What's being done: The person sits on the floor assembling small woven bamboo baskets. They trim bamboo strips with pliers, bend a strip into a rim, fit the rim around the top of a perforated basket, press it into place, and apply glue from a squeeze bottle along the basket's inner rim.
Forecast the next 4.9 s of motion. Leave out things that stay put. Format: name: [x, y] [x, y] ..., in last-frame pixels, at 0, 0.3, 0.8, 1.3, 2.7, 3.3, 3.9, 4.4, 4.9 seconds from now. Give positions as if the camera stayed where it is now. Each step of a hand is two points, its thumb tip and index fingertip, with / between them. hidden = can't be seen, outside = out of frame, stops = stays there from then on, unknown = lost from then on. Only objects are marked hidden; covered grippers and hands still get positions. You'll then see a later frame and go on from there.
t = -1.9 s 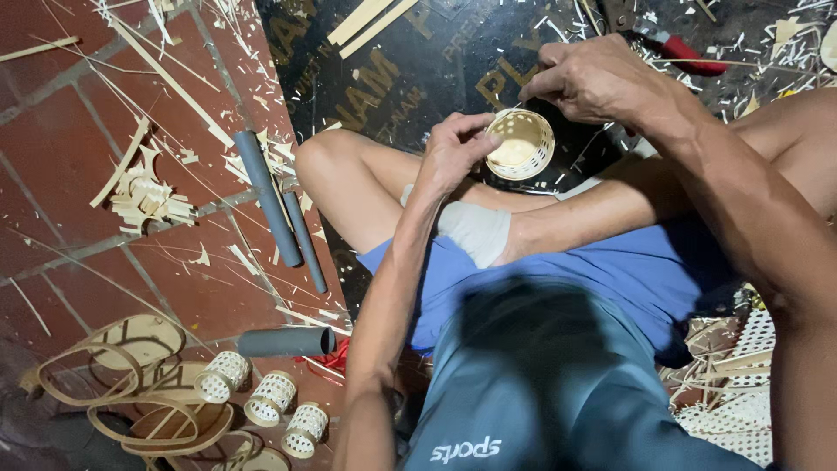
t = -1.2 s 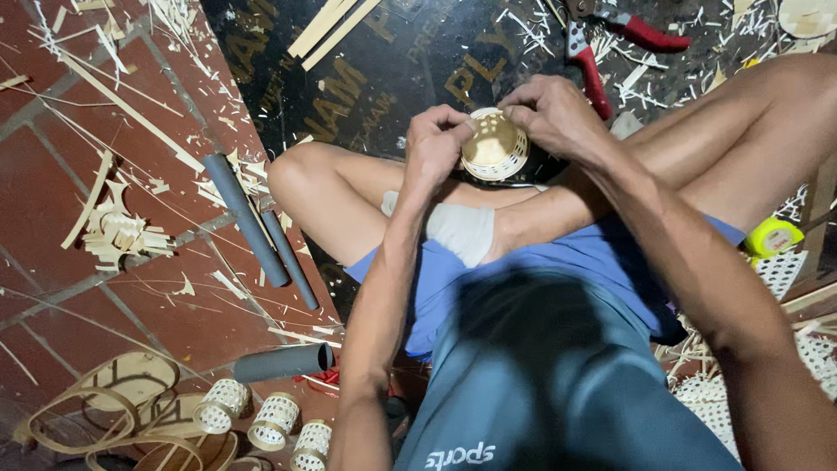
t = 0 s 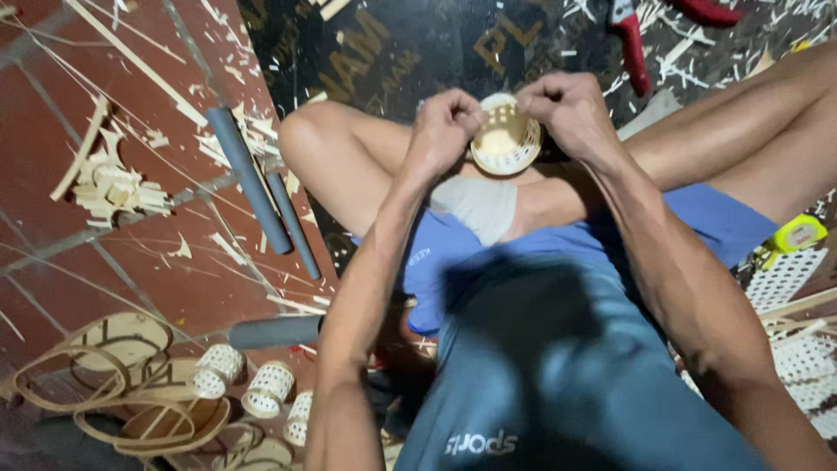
small perforated bamboo basket: [505, 135] [500, 139] [517, 140] [511, 142] [503, 141] [501, 139] [515, 144] [515, 146] [525, 145]
left hand: [479, 116]/[479, 115] [491, 101]/[484, 100] [488, 129]/[482, 131] [485, 118]/[490, 112] [486, 124]/[481, 115] [479, 121]/[477, 121] [496, 118]/[497, 115] [498, 114]/[498, 115] [498, 123]/[501, 124]
right hand: [523, 103]/[519, 100] [509, 96]/[508, 93] [516, 104]/[516, 96] [525, 108]/[526, 102] [499, 106]/[503, 99] [506, 103]/[508, 98] [515, 109]/[517, 102] [541, 105]/[545, 102] [539, 98]/[538, 94]

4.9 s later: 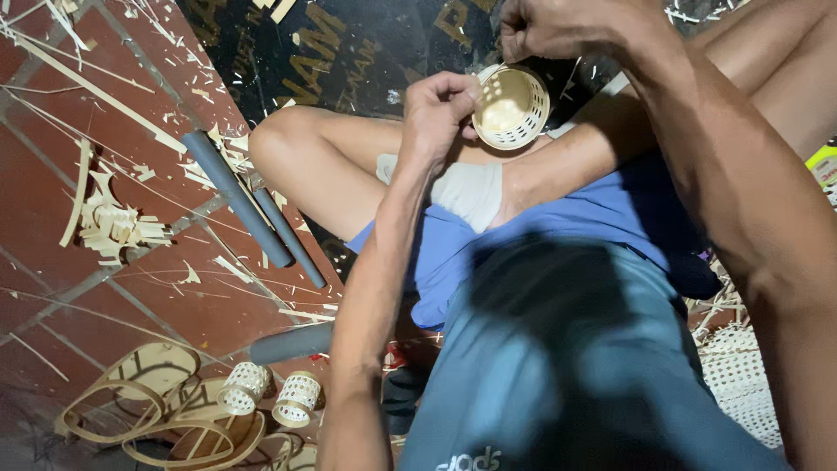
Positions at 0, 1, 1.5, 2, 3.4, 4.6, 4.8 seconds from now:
small perforated bamboo basket: [510, 109] [509, 110] [505, 111] [482, 80] [496, 184] [504, 193] [505, 192]
left hand: [477, 89]/[480, 89] [485, 86]/[486, 88] [475, 97]/[470, 93] [467, 109]/[460, 100] [473, 181]/[472, 164] [483, 203]/[487, 195] [489, 201]/[488, 199]
right hand: [517, 53]/[515, 50] [507, 71]/[507, 63] [478, 67]/[477, 48] [466, 89]/[465, 85] [493, 152]/[494, 140] [508, 195]/[532, 185] [502, 198]/[531, 197]

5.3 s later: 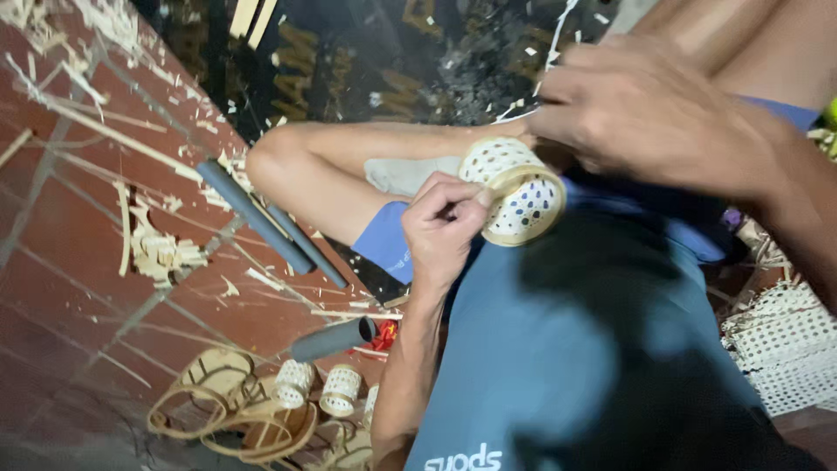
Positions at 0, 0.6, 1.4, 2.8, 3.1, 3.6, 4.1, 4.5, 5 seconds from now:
small perforated bamboo basket: [513, 191] [514, 187] [520, 191] [524, 175] [505, 172] [463, 146] [464, 142] [436, 138] [471, 101]
left hand: [485, 198]/[481, 194] [479, 198]/[479, 190] [490, 200]/[482, 202] [478, 184]/[483, 173] [455, 180]/[460, 155] [430, 158]/[415, 121] [426, 139]/[423, 104] [392, 121]/[391, 95] [446, 139]/[422, 106]
right hand: [568, 153]/[556, 129] [561, 261]/[548, 244] [606, 112]/[604, 69] [537, 154]/[520, 132] [523, 136]/[511, 122] [479, 89]/[469, 93] [455, 97]/[453, 82] [471, 131]/[453, 110] [503, 54]/[491, 48]

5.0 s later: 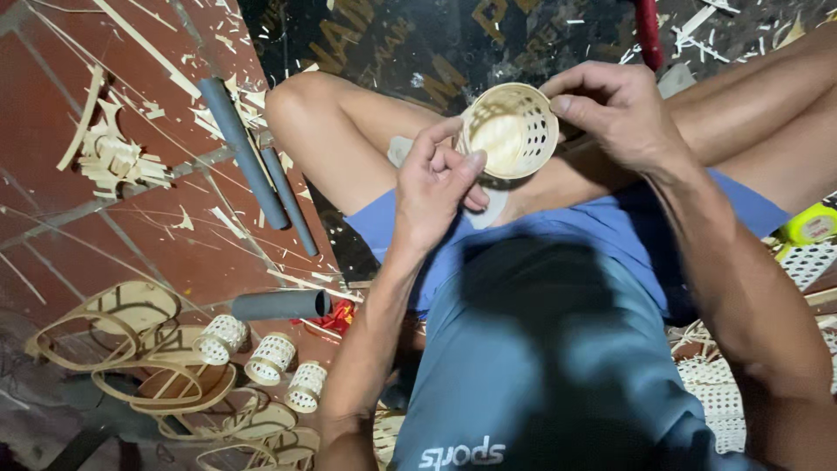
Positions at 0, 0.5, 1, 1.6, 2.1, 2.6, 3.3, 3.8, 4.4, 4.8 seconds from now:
small perforated bamboo basket: [510, 132] [498, 172] [492, 174] [492, 180] [489, 179] [486, 183] [485, 182] [484, 191] [503, 180] [493, 208]
left hand: [478, 159]/[462, 120] [478, 151]/[467, 131] [473, 151]/[468, 130] [479, 237]/[446, 161] [493, 226]/[469, 134] [503, 234]/[468, 139] [506, 243]/[452, 128] [496, 242]/[445, 139] [516, 205]/[475, 139] [484, 204]/[476, 162]
right hand: [553, 103]/[542, 92] [517, 124]/[511, 115] [524, 165]/[519, 138] [531, 169]/[518, 146] [516, 216]/[508, 130] [532, 184]/[515, 152] [515, 159]/[508, 149] [512, 160]/[504, 148] [558, 162]/[543, 144] [510, 176]/[500, 154]

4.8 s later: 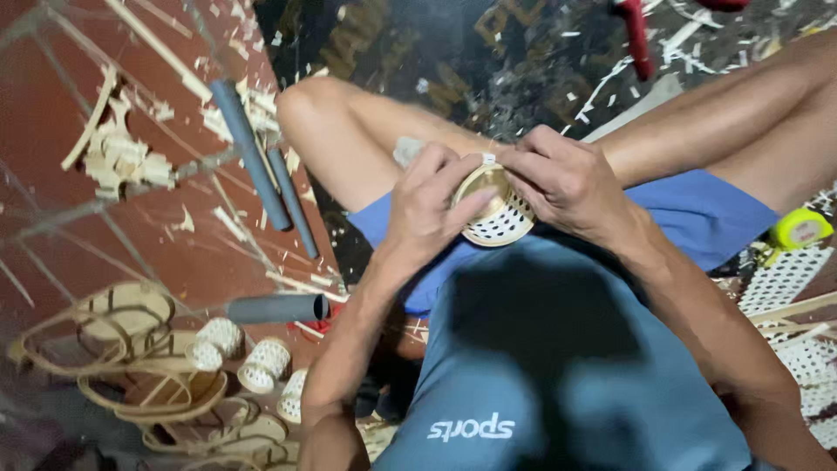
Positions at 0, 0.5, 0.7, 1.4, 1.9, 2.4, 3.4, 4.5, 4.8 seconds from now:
small perforated bamboo basket: [494, 204] [495, 108] [499, 58] [502, 60] [503, 68] [499, 72] [536, 87] [511, 98] [606, 99]
left hand: [486, 200]/[479, 159] [477, 82]/[463, 85] [485, 19]/[471, 29] [484, 28]/[470, 34] [468, 72]/[469, 41] [468, 69]/[468, 45] [516, 107]/[532, 75] [513, 130]/[502, 83] [600, 166]/[576, 63]
right hand: [511, 174]/[502, 152] [509, 78]/[522, 71] [512, 17]/[527, 16] [514, 24]/[524, 13] [536, 65]/[535, 39] [531, 65]/[526, 46] [691, 47]/[676, 36] outside outside

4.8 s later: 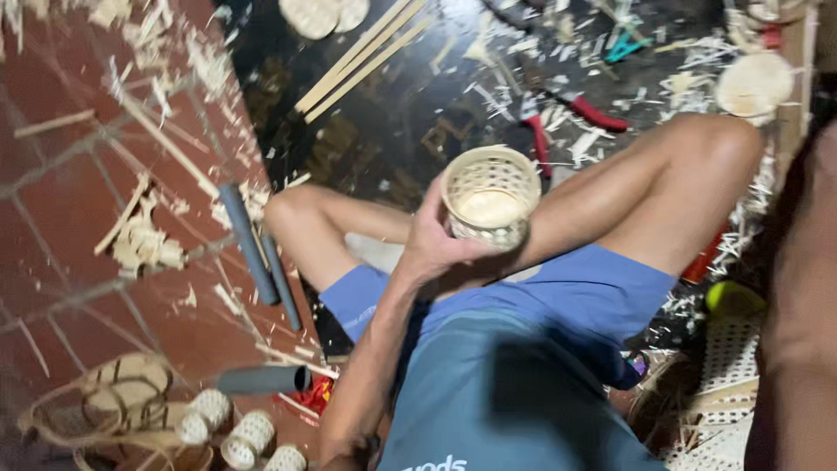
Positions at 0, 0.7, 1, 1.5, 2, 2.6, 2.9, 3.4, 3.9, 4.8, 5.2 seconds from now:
small perforated bamboo basket: [490, 196] [489, 287] [491, 292] [493, 297] [451, 274] [419, 263] [421, 268] [418, 266] [438, 258] [456, 256] [460, 258]
glue squeeze bottle with red cap: [799, 138] [616, 256] [597, 255] [616, 262] [648, 263] [580, 282] [575, 280] [616, 298] [542, 324] [566, 321] [560, 326]
left hand: [489, 249]/[467, 169] [482, 319]/[454, 235] [482, 322]/[458, 239] [479, 322]/[462, 244] [466, 315]/[401, 233] [446, 289]/[358, 241] [440, 294]/[361, 249] [442, 283]/[356, 251] [463, 300]/[376, 229] [462, 322]/[411, 220] [465, 325]/[415, 226]
right hand: [785, 80]/[831, 67] [606, 283]/[614, 219] [589, 279]/[594, 219] [615, 300]/[603, 233] [629, 290]/[630, 231] [565, 295]/[583, 249] [560, 286]/[579, 247] [599, 312]/[599, 263] [535, 338]/[537, 290] [558, 336]/[550, 286] [550, 342]/[544, 296]

